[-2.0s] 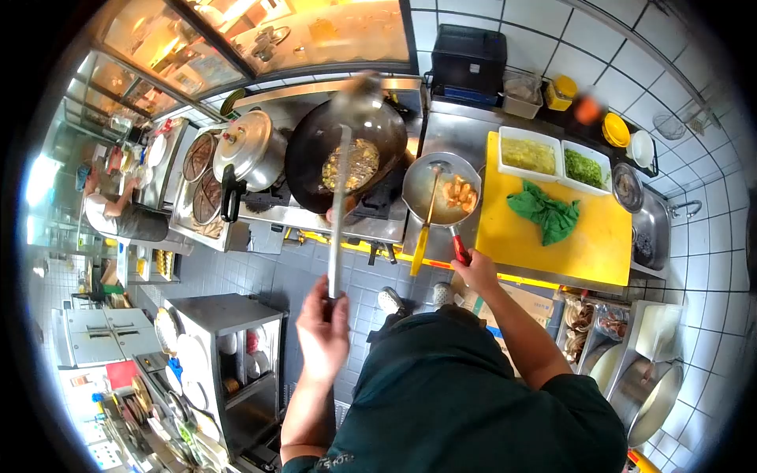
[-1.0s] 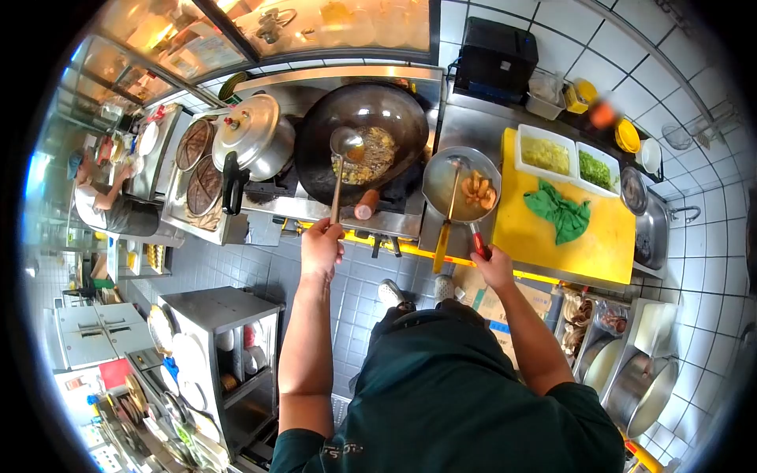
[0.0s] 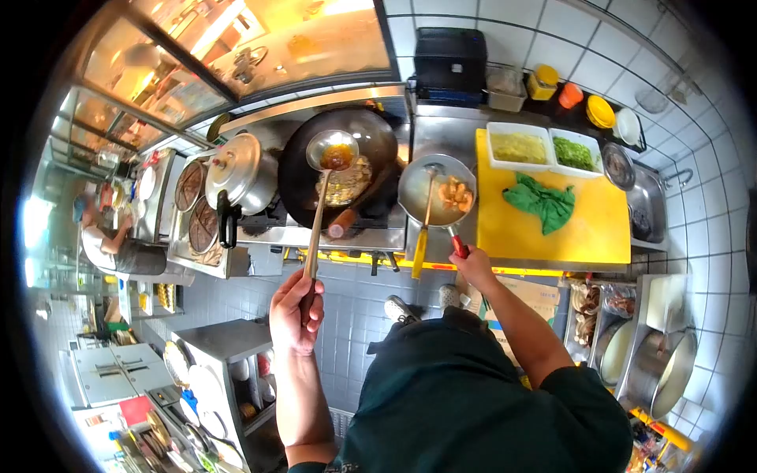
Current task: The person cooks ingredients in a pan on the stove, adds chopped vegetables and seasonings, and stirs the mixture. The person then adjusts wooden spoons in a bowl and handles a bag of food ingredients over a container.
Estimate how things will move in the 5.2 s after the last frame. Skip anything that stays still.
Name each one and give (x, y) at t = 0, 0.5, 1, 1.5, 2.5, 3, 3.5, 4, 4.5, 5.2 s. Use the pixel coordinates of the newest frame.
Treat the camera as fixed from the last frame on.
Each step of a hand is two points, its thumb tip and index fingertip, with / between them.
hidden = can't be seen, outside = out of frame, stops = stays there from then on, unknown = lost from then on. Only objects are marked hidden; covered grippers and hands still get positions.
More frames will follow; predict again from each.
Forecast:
large steel ladle with wooden grip: (322, 201) (497, 230) (503, 237) (306, 202) (304, 193) (426, 180) (312, 185) (321, 201) (305, 203) (305, 203)
steel saucepan with red handle: (438, 190) (441, 198) (440, 188) (442, 189) (439, 189) (432, 189) (445, 190) (457, 190) (463, 190) (451, 188)
left hand: (304, 276)/(314, 266) (412, 295)/(415, 283) (399, 318)/(401, 292) (316, 264)/(318, 260) (302, 261)/(308, 256) (351, 295)/(349, 273) (307, 255)/(300, 237) (309, 266)/(301, 244) (332, 207)/(352, 217) (342, 229)/(347, 237)
right hand: (452, 257)/(457, 258) (468, 257)/(471, 257) (479, 259)/(483, 258) (477, 260)/(480, 260) (473, 260)/(477, 260) (471, 258)/(474, 255) (480, 260)/(484, 258) (489, 264)/(492, 261) stops

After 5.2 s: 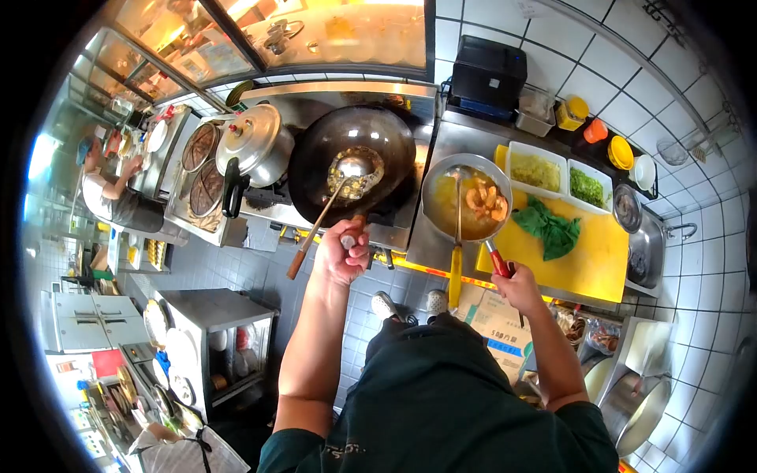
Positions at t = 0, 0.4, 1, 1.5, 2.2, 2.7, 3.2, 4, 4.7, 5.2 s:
black wok with wooden handle: (352, 166) (317, 209) (263, 293) (268, 308) (297, 246) hidden hidden hidden hidden hidden
steel saucepan with red handle: (466, 197) (448, 186) (369, 169) (359, 167) stops
small ladle with yellow handle: (458, 241) (458, 241) (458, 241) (458, 241) (458, 241) (458, 241) (458, 241) (458, 241) (458, 241) (339, 188)
pair of dark chopsticks: (520, 317) (512, 304) (427, 269) hidden hidden hidden hidden hidden hidden hidden
left hand: (354, 220)/(358, 229) (316, 288)/(327, 297) (288, 369)/(297, 370) (302, 354)/(307, 362) (324, 270)/(327, 275) (336, 226)/(340, 227) (342, 225)/(348, 223) (351, 248)/(354, 247) (321, 237)/(308, 217) (336, 230)/(340, 221)
right hand: (494, 277)/(497, 276) (480, 261)/(484, 262) (391, 227)/(396, 229) (369, 209)/(377, 216) (484, 327)/(489, 332) (490, 370)/(494, 372) (499, 389)/(499, 392) (483, 404)/(482, 405) (478, 363)/(480, 365) (377, 234)/(392, 230)

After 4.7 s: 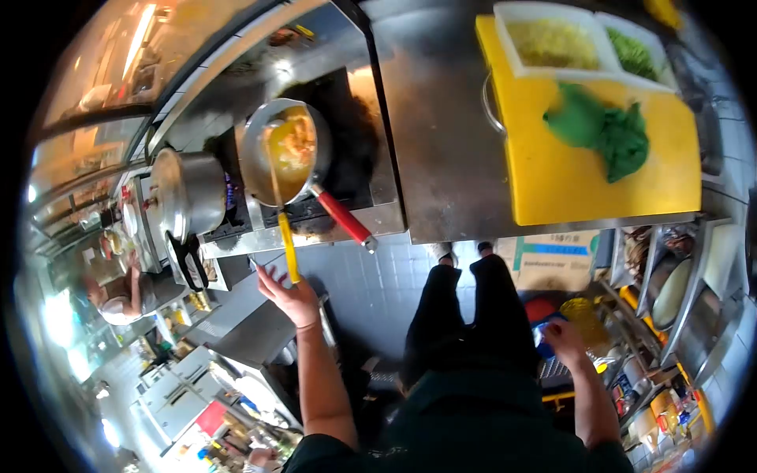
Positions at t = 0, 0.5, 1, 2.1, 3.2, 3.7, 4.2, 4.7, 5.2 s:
small ladle with yellow handle: (282, 210) (266, 221) (279, 239) (300, 207) (301, 190) (307, 188) (307, 190) (295, 205) (288, 190)
green cloth: (601, 130) (601, 130) (601, 130) (601, 130) (601, 130) (601, 130) (601, 130) (601, 130) (600, 159)
pair of dark chopsticks: hidden hidden (372, 273) hidden hidden (623, 16) (611, 14) (587, 1) (587, 1)
left hand: (289, 272)/(257, 265) (284, 287)/(279, 277) (297, 308)/(294, 292) (335, 241)/(323, 217) (334, 228)/(325, 207) (335, 226)/(324, 208) (338, 222)/(326, 204) (327, 265)/(316, 236) (312, 236)/(305, 209)
right hand: (544, 334)/(547, 334) (345, 253)/(365, 232) (367, 271)/(374, 256) unknown

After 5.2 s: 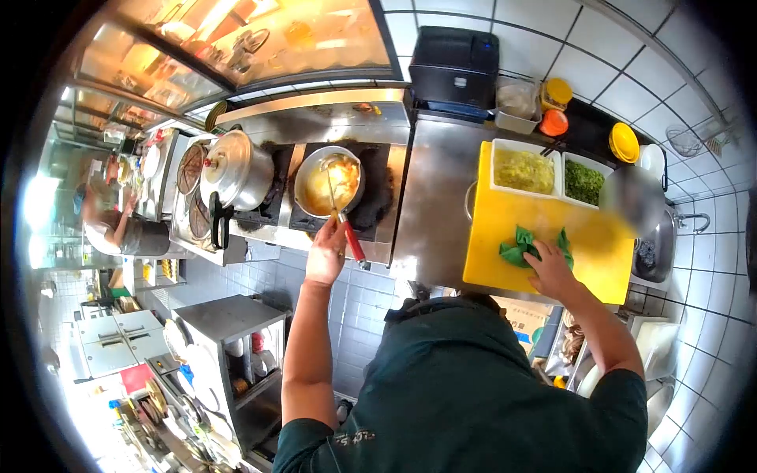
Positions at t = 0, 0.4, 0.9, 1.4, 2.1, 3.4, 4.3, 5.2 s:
small ladle with yellow handle: (334, 208) (312, 246) (303, 220) (314, 229) (352, 230) (465, 195) (486, 233) (601, 211)
left hand: (342, 239)/(347, 222) (312, 273)/(311, 259) (311, 255)/(313, 242) (317, 266)/(320, 256) (345, 288)/(351, 275) (428, 220)/(431, 212) (474, 293)/(484, 276) (575, 238)/(588, 234)
right hand: (537, 271)/(527, 255) (408, 267)/(407, 249) (346, 254)/(344, 251) (347, 256)/(347, 252) (467, 233)/(468, 231) (554, 198)/(554, 198) (597, 216)/(589, 218) (600, 207)/(596, 208)

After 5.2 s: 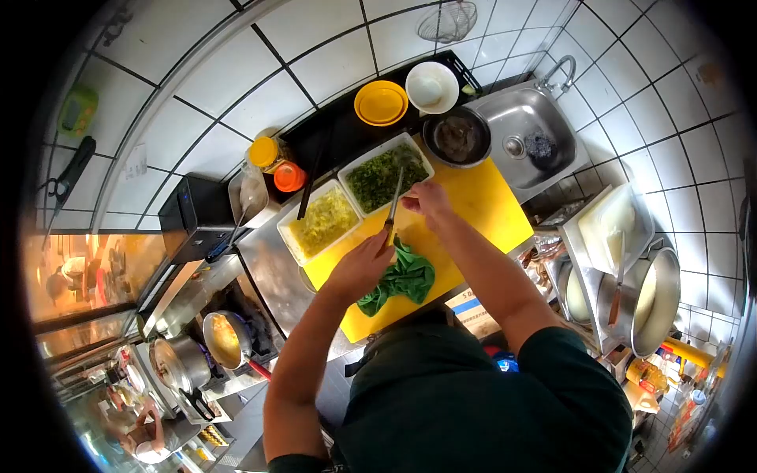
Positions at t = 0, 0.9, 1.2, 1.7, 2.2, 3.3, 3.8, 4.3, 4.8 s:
small ladle with yellow handle: (393, 210) (351, 223) (338, 215) (332, 215) (314, 247) (219, 392) (210, 404) (290, 331) (368, 240)
left hand: (382, 264)/(393, 247) (338, 244)/(338, 233) (308, 227)/(317, 222) (295, 236)/(305, 225) (277, 275)/(286, 262) (232, 404)/(226, 398) (217, 431)/(214, 423) (272, 376)/(273, 367) (370, 262)/(370, 252)
right hand: (412, 185)/(412, 187) (412, 186)/(414, 185) (412, 184)/(412, 185) (428, 200)/(427, 201) (404, 205)/(382, 219) (338, 270)/(332, 280) (354, 283)/(346, 292) (421, 267)/(405, 276) (469, 263)/(448, 270)

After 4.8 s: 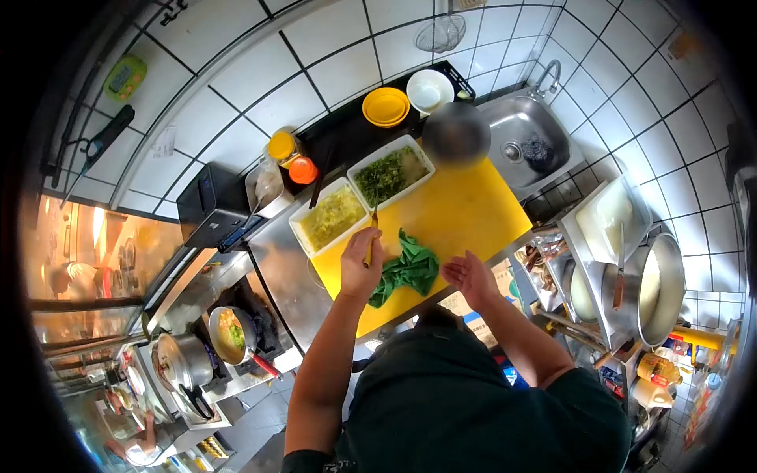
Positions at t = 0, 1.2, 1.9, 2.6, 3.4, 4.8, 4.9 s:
small ladle with yellow handle: (374, 220) (360, 212) (230, 384) (223, 378) (230, 368) (262, 384) hidden
left hand: (376, 242)/(376, 231) (357, 239)/(357, 229) (248, 406)/(244, 401) (247, 399)/(239, 390) (248, 394)/(247, 385) (285, 387)/(256, 378) (314, 384)/(286, 372)
right hand: (470, 250)/(450, 259) (452, 252)/(438, 262) (370, 281)/(371, 278) (278, 376)/(280, 364) (272, 379)/(270, 370) (422, 347)/(425, 328) (469, 339)/(477, 321)

